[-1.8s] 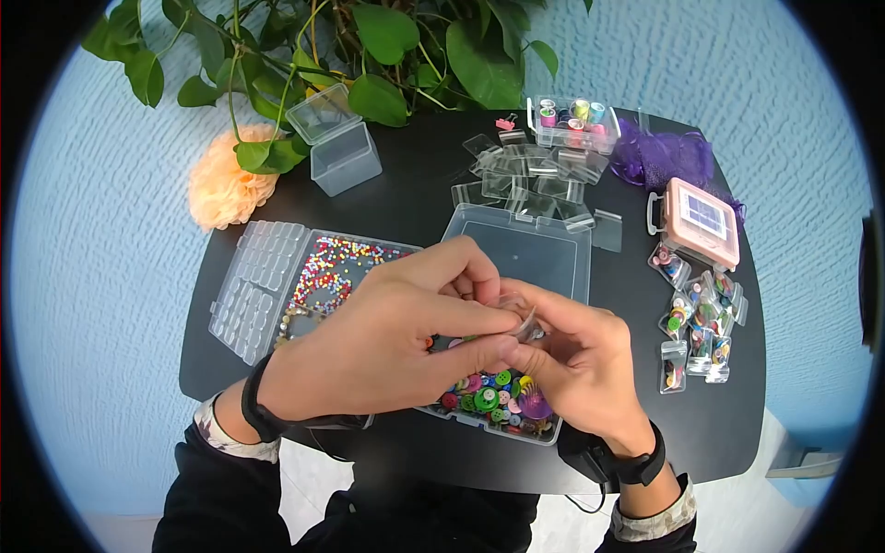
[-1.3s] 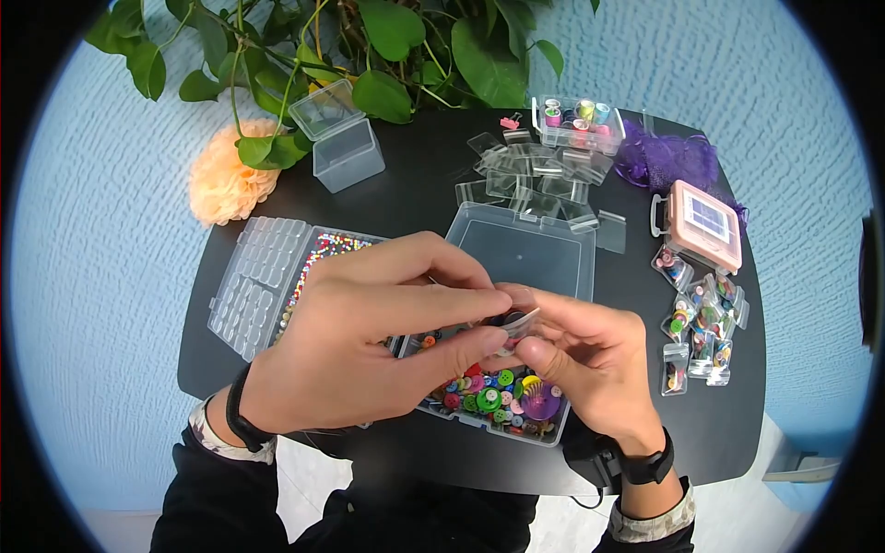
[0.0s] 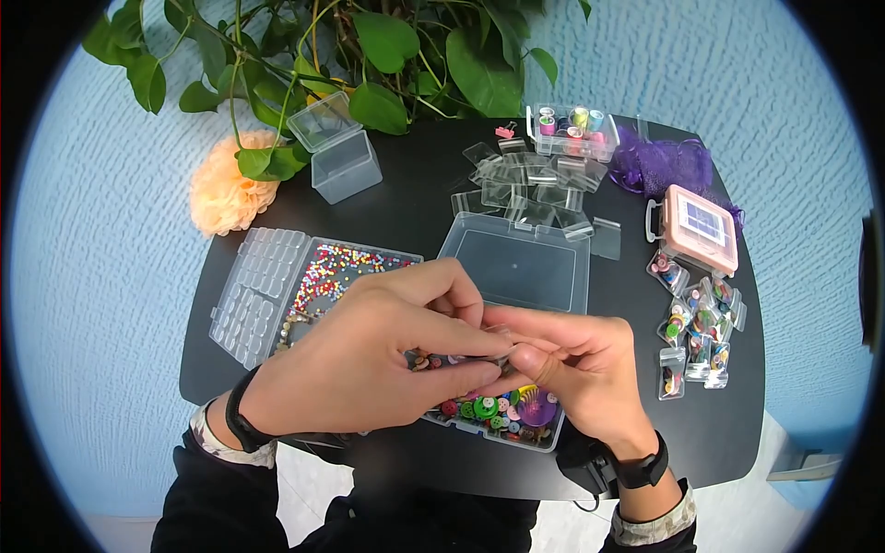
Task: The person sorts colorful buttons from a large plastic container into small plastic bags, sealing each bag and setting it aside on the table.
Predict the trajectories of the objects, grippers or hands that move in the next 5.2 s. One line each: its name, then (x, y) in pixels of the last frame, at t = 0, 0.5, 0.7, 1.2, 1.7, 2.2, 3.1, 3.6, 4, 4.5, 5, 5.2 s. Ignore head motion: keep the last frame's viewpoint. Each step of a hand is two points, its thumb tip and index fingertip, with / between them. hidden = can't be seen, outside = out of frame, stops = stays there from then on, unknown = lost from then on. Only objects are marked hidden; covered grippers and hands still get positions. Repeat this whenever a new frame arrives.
small clear zip bag of colorful buttons: (503, 351) (512, 346) (511, 353) (495, 316) (497, 321) (505, 320) (501, 317) stops
left hand: (477, 381)/(506, 350) (486, 370)/(505, 338) (484, 376)/(505, 352) (470, 347)/(487, 312) (474, 359)/(495, 318) (473, 357)/(502, 328) (470, 349)/(490, 309) (458, 354)/(474, 314) (459, 352)/(481, 320) (473, 356)/(508, 326) (449, 352)/(463, 311) (453, 350)/(464, 318)
right hand: (514, 348)/(484, 309) (522, 342)/(494, 299) (521, 343)/(493, 302) (512, 339)/(499, 315) (520, 334)/(500, 317) (519, 332)/(499, 315) stops

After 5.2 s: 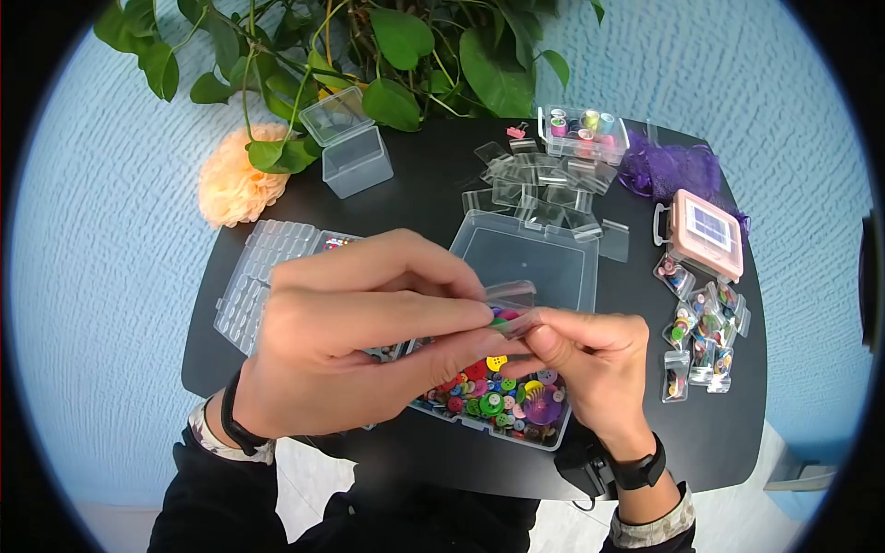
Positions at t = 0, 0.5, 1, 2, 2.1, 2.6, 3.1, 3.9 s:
small clear zip bag of colorful buttons: (510, 314) (511, 313) (513, 311) (489, 331) (487, 334) (506, 338) (510, 338) (512, 299)
left hand: (466, 343)/(479, 311) (475, 346)/(496, 315) (471, 342)/(484, 309) (451, 356)/(463, 336) (449, 361)/(463, 339) (463, 379)/(488, 352) (464, 380)/(491, 360) (429, 355)/(434, 348)
right hand: (534, 331)/(509, 305) (530, 322)/(508, 306) (531, 325)/(509, 305) (516, 332)/(496, 316) (514, 333)/(495, 318) (520, 329)/(498, 316) (521, 327)/(502, 319) (532, 310)/(515, 295)

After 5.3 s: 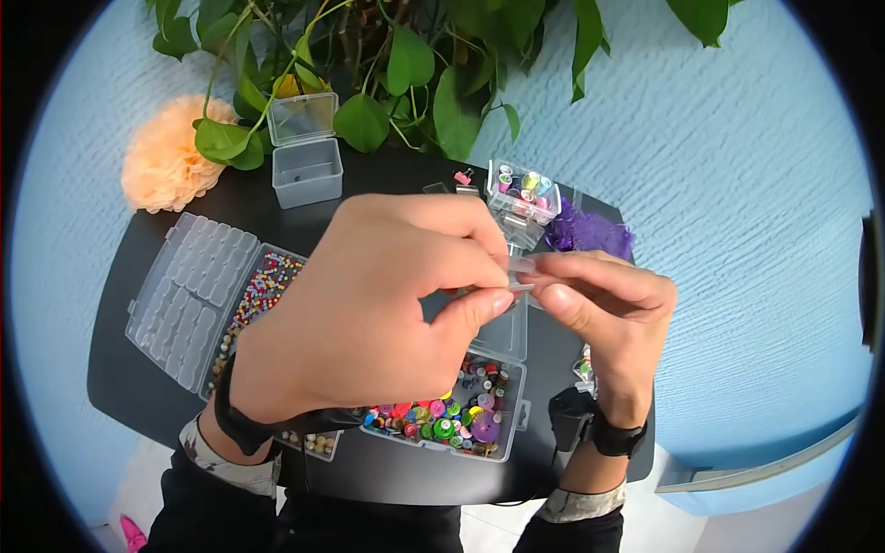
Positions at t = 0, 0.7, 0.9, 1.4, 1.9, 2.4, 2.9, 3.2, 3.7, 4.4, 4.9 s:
small clear zip bag of colorful buttons: (520, 278) (510, 259) (505, 258) (508, 274) (514, 262) (505, 263) (496, 275) (481, 279) (498, 285) (495, 287) (483, 278)
left hand: (486, 300)/(495, 287) (484, 270)/(488, 261) (474, 272)/(478, 264) (479, 285)/(492, 269) (485, 286)/(495, 266) (484, 274)/(491, 259) (473, 281)/(497, 214) (460, 277)/(479, 223) (474, 284)/(480, 234) (476, 287)/(469, 268) (470, 277)/(458, 260)
right hand: (534, 300)/(541, 253) (511, 284)/(513, 252) (508, 286)/(512, 256) (508, 291)/(508, 262) (513, 278)/(514, 252) (510, 285)/(509, 261) (514, 289)/(514, 267) (495, 294)/(502, 269) (512, 297)/(520, 276) (506, 299)/(513, 281) (490, 290)/(498, 269)

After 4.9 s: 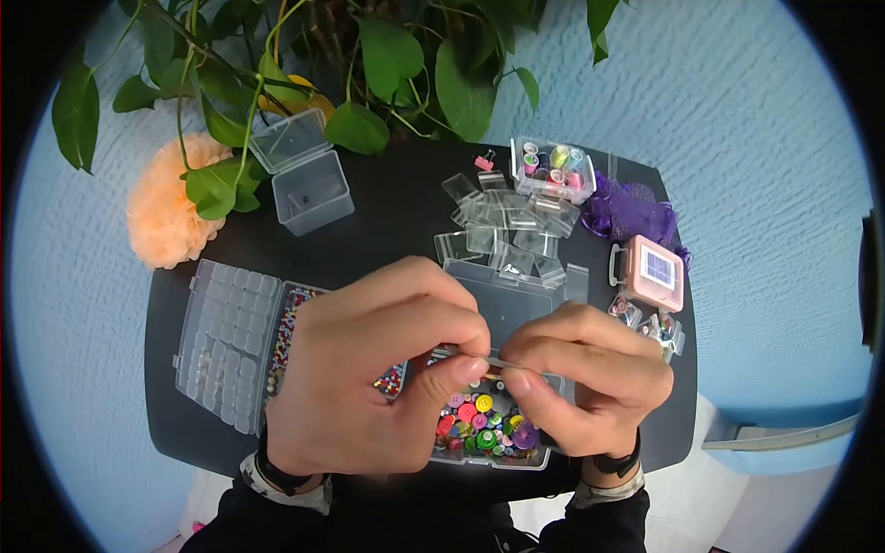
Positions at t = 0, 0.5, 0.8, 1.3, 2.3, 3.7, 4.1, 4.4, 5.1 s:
small clear zip bag of colorful buttons: (496, 368) (505, 371) (511, 386) (514, 354) (528, 397) (521, 390) (517, 402) (519, 366) (523, 401)
left hand: (482, 371)/(467, 353) (484, 373)/(488, 361) (471, 378)/(483, 379) (492, 363)/(493, 334) (500, 410)/(499, 387) (524, 403)/(505, 382) (498, 393)/(503, 389) (513, 369)/(507, 354) (494, 396)/(506, 398)
right hand: (507, 371)/(512, 356) (496, 382)/(512, 361) (500, 385)/(512, 368) (520, 366)/(532, 338) (523, 404)/(543, 373) (522, 395)/(533, 372) (522, 393)/(526, 385) (526, 369)/(540, 355) (530, 380)/(535, 383)

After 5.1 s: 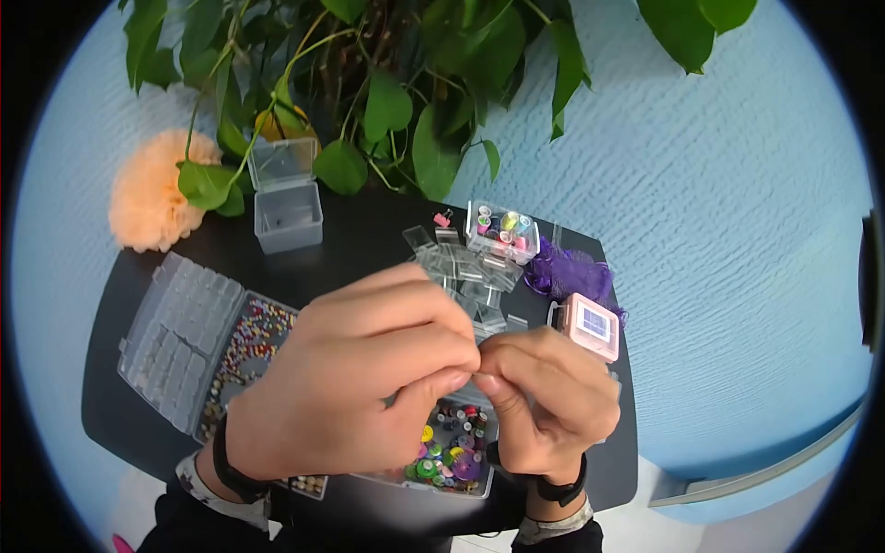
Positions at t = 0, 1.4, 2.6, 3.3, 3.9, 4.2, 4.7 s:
small clear zip bag of colorful buttons: (476, 377) (477, 348) (442, 352) (450, 360) (491, 417) (511, 428) (595, 417)
left hand: (449, 373)/(462, 362) (453, 352)/(455, 333) (425, 355)/(418, 335) (433, 363)/(452, 350) (450, 409)/(473, 403) (474, 427)/(478, 427) (428, 375)/(429, 369)
right hand: (480, 366)/(486, 362) (481, 374)/(490, 342) (469, 362)/(488, 357) (476, 375)/(479, 356) (497, 419)/(500, 409) (513, 430)/(519, 430) (610, 415)/(605, 410)

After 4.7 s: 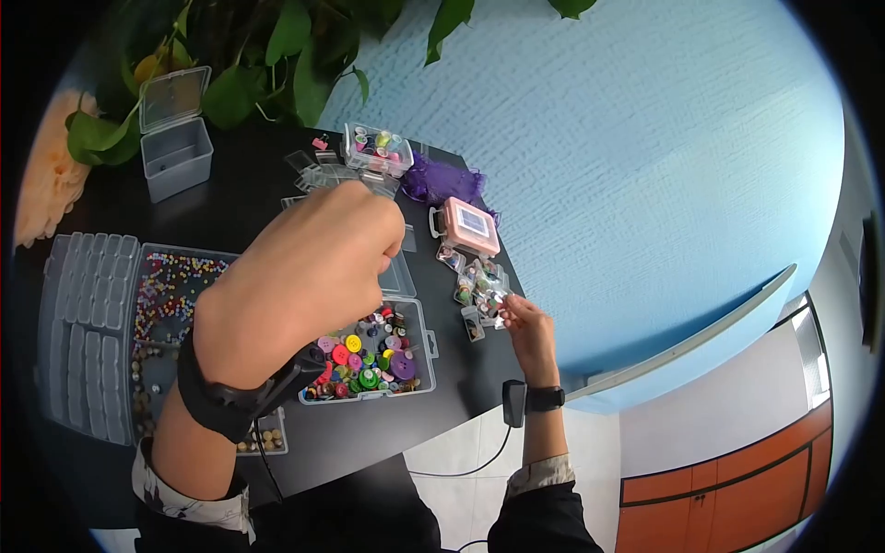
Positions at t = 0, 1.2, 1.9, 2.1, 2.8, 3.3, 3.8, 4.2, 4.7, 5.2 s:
small empty clear zip bag: hidden hidden hidden hidden hidden (347, 182) (376, 187) (404, 208) (424, 185) (395, 193)
left hand: (370, 252)/(368, 249) (275, 217)/(275, 206) (268, 212)/(272, 195) (270, 217)/(270, 203) (272, 218)/(274, 203) (272, 219)/(273, 205) (323, 189)/(323, 170) (399, 210)/(402, 173) (392, 198)/(409, 171) unknown
right hand: (512, 295)/(504, 294) (342, 200)/(339, 175) (364, 165)/(377, 149) (362, 175)/(376, 161) (379, 171)/(386, 156) (337, 200)/(337, 171) (378, 212)/(390, 172) (415, 245)/(428, 190) (415, 213)/(418, 197) (408, 212)/(417, 185)

